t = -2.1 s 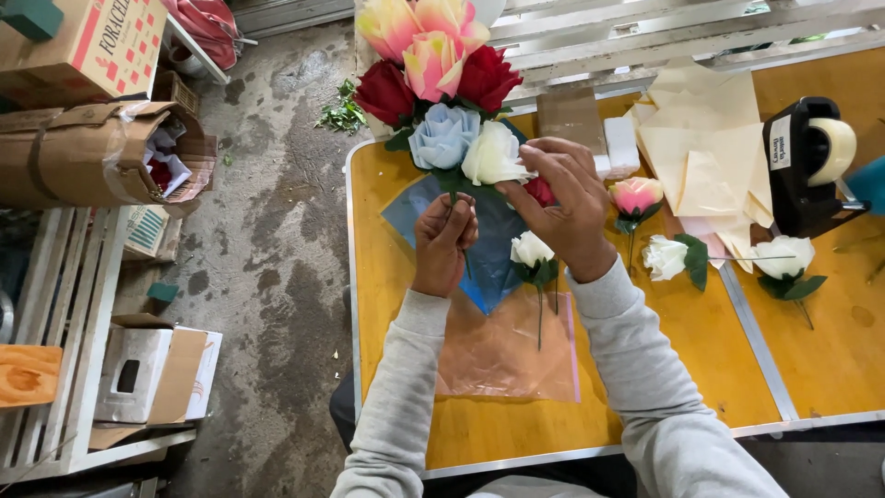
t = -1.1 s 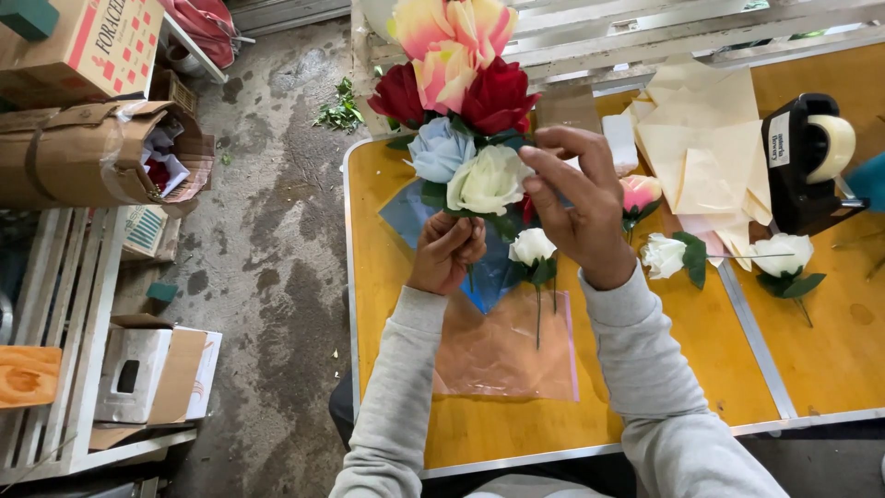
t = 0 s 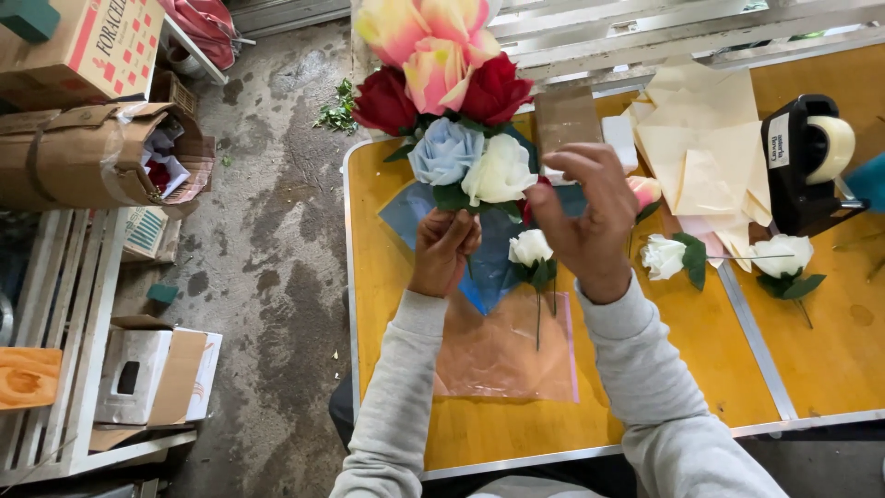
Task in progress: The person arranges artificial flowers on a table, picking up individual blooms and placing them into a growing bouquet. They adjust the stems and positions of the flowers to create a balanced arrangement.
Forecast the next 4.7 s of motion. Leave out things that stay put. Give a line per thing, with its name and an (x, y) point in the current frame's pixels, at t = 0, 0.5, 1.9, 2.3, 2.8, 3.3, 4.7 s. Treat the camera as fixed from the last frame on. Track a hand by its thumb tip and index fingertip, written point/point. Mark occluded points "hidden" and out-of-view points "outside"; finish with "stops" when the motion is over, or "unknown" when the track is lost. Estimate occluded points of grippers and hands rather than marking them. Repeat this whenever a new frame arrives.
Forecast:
bouquet of pink, red, blue and white artificial flowers: (445, 119) (447, 120) (453, 123) (473, 127) (456, 117) (468, 116) (493, 127)
left hand: (464, 213)/(474, 221) (468, 207)/(474, 212) (468, 221)/(474, 227) (476, 221)/(483, 228) (451, 201)/(473, 209) (457, 201)/(475, 206) (473, 209)/(489, 213)
right hand: (530, 186)/(542, 158) (503, 174)/(505, 179) (543, 155)/(528, 142) (529, 162)/(530, 149) (512, 173)/(522, 147) (497, 182)/(485, 183) (491, 182)/(499, 174)

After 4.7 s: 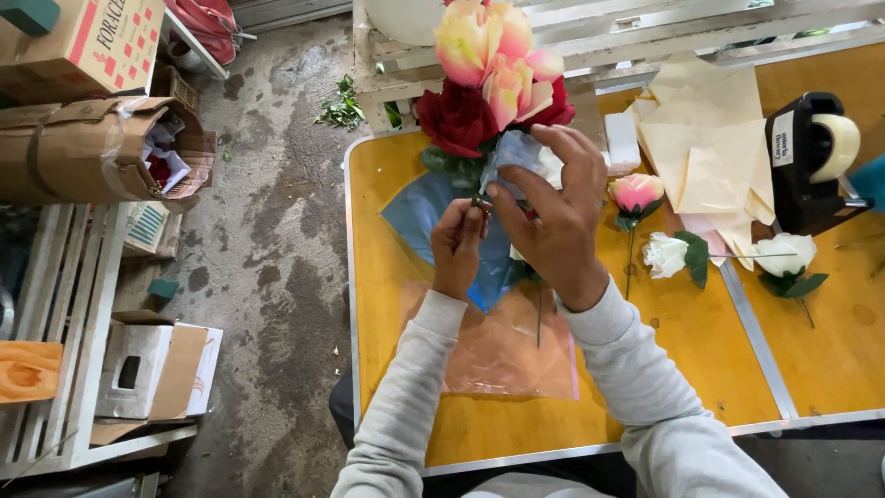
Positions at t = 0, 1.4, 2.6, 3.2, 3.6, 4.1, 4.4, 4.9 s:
bouquet of pink, red, blue and white artificial flowers: (495, 125) (508, 138) (433, 119) (437, 111) (445, 124) (462, 125) (447, 118) (415, 112)
left hand: (475, 207)/(490, 211) (486, 219)/(490, 232) (449, 205)/(462, 210) (445, 198)/(465, 199) (461, 209)/(475, 209) (472, 209)/(471, 230) (466, 202)/(470, 221) (445, 195)/(454, 212)
right hand: (494, 180)/(501, 171) (537, 162)/(537, 178) (519, 171)/(504, 147) (523, 168)/(509, 154) (528, 165)/(514, 148) (530, 162)/(527, 147) (511, 208)/(520, 158) (501, 215)/(510, 187)

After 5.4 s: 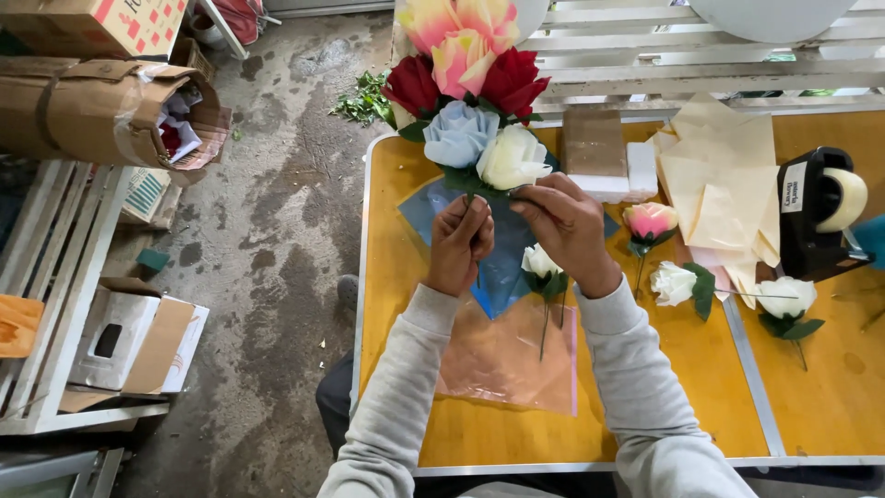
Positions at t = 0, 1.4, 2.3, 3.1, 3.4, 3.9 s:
bouquet of pink, red, blue and white artificial flowers: (465, 108) (546, 121) (451, 156) stops
white artificial rose with green stem: (679, 285) (679, 285) (695, 252) (677, 219) (654, 217) (598, 223)
left hand: (479, 197)/(486, 216) (540, 235)/(543, 206) (483, 254)/(482, 229) (474, 251)/(473, 226) stops
right hand: (513, 200)/(513, 195) (537, 273)/(534, 264) (658, 290)/(656, 274) (641, 273)/(644, 274) (632, 281)/(634, 283) (550, 315)/(553, 318)

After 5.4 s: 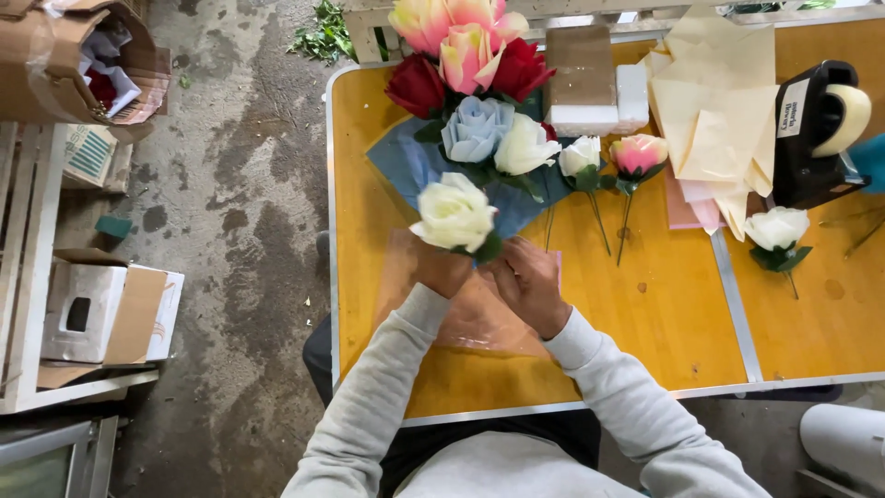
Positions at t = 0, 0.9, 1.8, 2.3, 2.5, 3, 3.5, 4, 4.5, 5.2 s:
bouquet of pink, red, blue and white artificial flowers: (473, 100) (487, 104) (431, 86) (472, 80) (466, 86) (518, 71) (510, 72) (501, 80) (500, 76) (529, 63)
white artificial rose with green stem: (455, 219) (442, 178) (392, 153) (418, 147) (406, 150) (375, 139) (424, 139) (433, 136) (433, 136) (434, 105)
left hand: (479, 213)/(476, 202) (495, 225)/(496, 216) (446, 199)/(447, 182) (465, 205)/(462, 186) (463, 204)/(454, 180) (436, 193)/(434, 174) (473, 208)/(467, 196) (472, 213)/(467, 188) (473, 215)/(471, 190) (476, 200)/(470, 186)
right hand: (492, 255)/(485, 257) (499, 234)/(496, 230) (454, 239)/(450, 225) (467, 241)/(460, 232) (468, 244)/(461, 234) (482, 234)/(477, 219) (482, 237)/(476, 221) (481, 238)/(474, 223) (480, 239)/(474, 224) (487, 240)/(482, 221)

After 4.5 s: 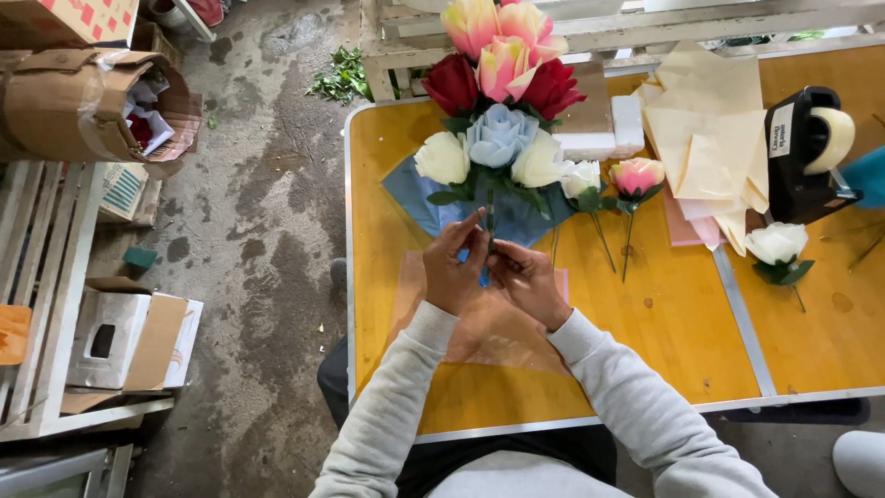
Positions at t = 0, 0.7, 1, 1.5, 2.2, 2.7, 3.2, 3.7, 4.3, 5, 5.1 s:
bouquet of pink, red, blue and white artificial flowers: (503, 108) (530, 96) (556, 91) (533, 99) (550, 93) (534, 92) (525, 96) (523, 100) (533, 94) (523, 102) (526, 99)
white artificial rose with green stem: (444, 163) (445, 135) (431, 136) (452, 145) (443, 149) (470, 145) (460, 139) (460, 143) (428, 138) (461, 143) (465, 144)
left hand: (482, 234)/(480, 210) (484, 219)/(478, 207) (490, 214)/(489, 205) (487, 222)/(488, 213) (481, 213)/(476, 206) (491, 221)/(485, 213) (493, 218)/(485, 213) (492, 220)/(484, 215) (481, 216)/(478, 207) (495, 218)/(491, 206) (496, 219)/(492, 207)
right hand: (489, 257)/(483, 243) (496, 257)/(490, 240) (499, 254)/(494, 237) (498, 257)/(494, 238) (504, 247)/(499, 233) (499, 252)/(496, 236) stops

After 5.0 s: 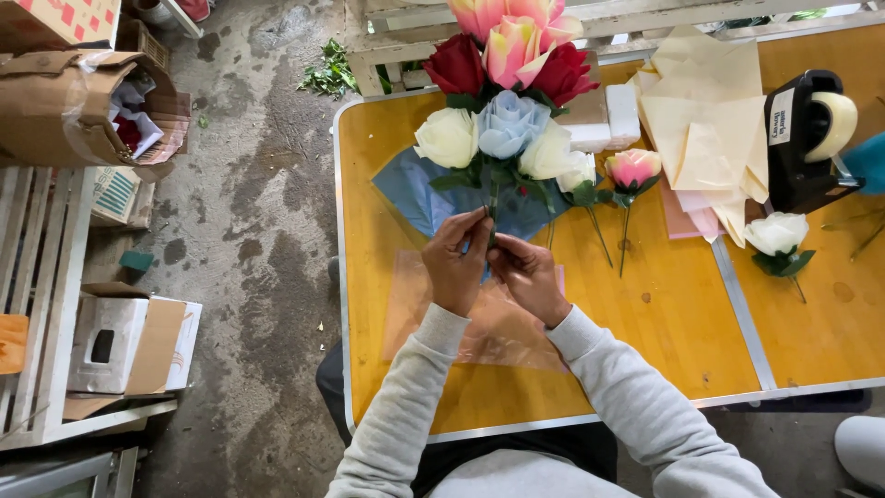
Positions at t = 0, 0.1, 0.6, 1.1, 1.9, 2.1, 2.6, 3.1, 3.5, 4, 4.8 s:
bouquet of pink, red, blue and white artificial flowers: (512, 97) (514, 94) (521, 91) (503, 96) (487, 92) (474, 77) (504, 89) (527, 87) (496, 107) (477, 97) (578, 109)
white artificial rose with green stem: (448, 142) (452, 144) (458, 148) (449, 154) (442, 146) (433, 128) (458, 152) (475, 143) (450, 171) (440, 167) (510, 155)
left hand: (486, 219)/(481, 207) (487, 220)/(482, 207) (495, 225)/(492, 216) (491, 225)/(484, 210) (487, 218)/(496, 208) (487, 205)/(497, 195) (507, 217)/(517, 204) (512, 225)/(522, 216) (507, 223)/(519, 220) (497, 221)/(508, 220) (528, 241)/(540, 243)
right hand: (489, 254)/(485, 237) (491, 254)/(486, 237) (494, 248)/(490, 234) (490, 253)/(487, 239) (490, 251)/(485, 235) (500, 233)/(488, 229) (510, 232)/(496, 233) (512, 226)/(498, 243) (505, 235)/(494, 240) (522, 225)/(512, 203) (529, 216)/(527, 206)

